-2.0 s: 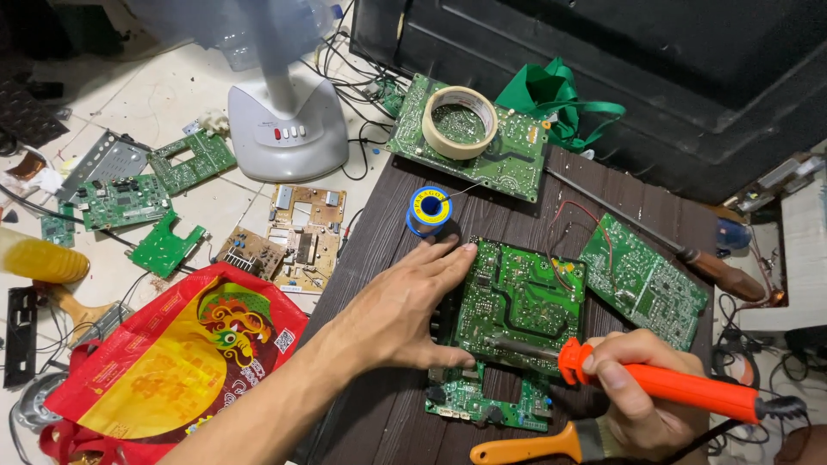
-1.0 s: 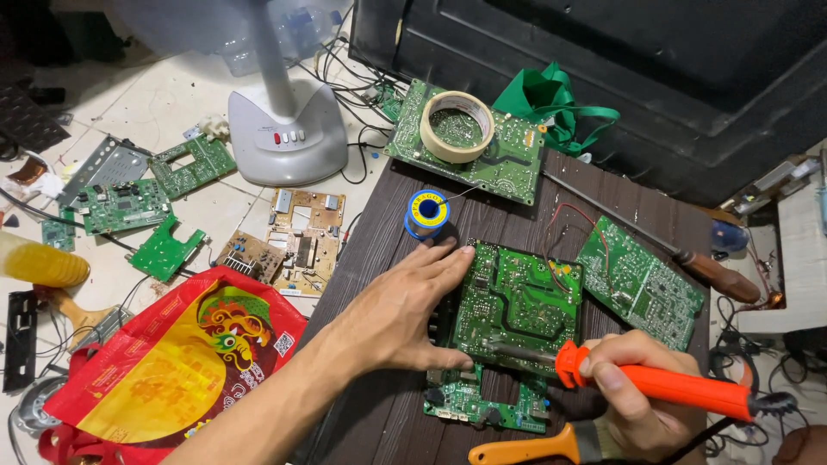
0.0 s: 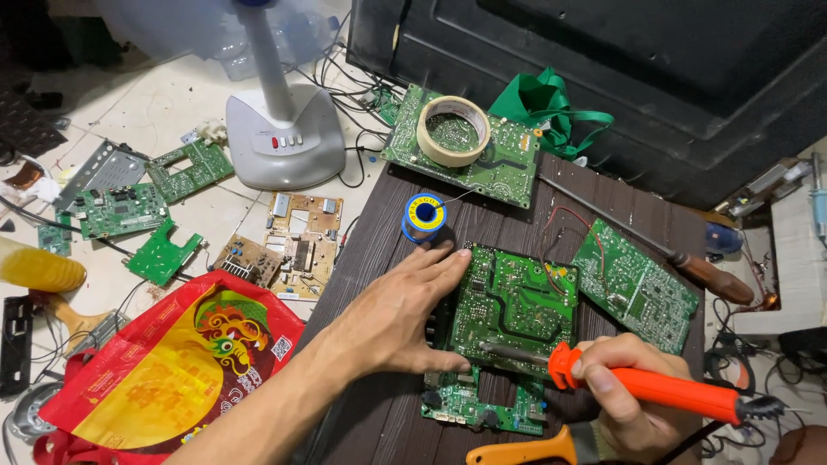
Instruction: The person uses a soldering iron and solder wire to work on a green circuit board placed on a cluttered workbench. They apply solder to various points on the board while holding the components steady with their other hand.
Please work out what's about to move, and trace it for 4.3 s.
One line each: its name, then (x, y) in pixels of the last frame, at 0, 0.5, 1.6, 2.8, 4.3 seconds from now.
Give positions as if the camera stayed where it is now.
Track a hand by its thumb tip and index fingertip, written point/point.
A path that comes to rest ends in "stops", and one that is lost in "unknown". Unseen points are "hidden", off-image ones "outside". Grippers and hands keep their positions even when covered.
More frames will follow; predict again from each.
orange soldering iron: (628, 382) (631, 381) (632, 379) (605, 374) (606, 374)
right hand: (598, 370)/(583, 372) (601, 366)/(585, 368) (604, 364)/(589, 364) (577, 365)/(561, 362) (577, 363)/(562, 361)

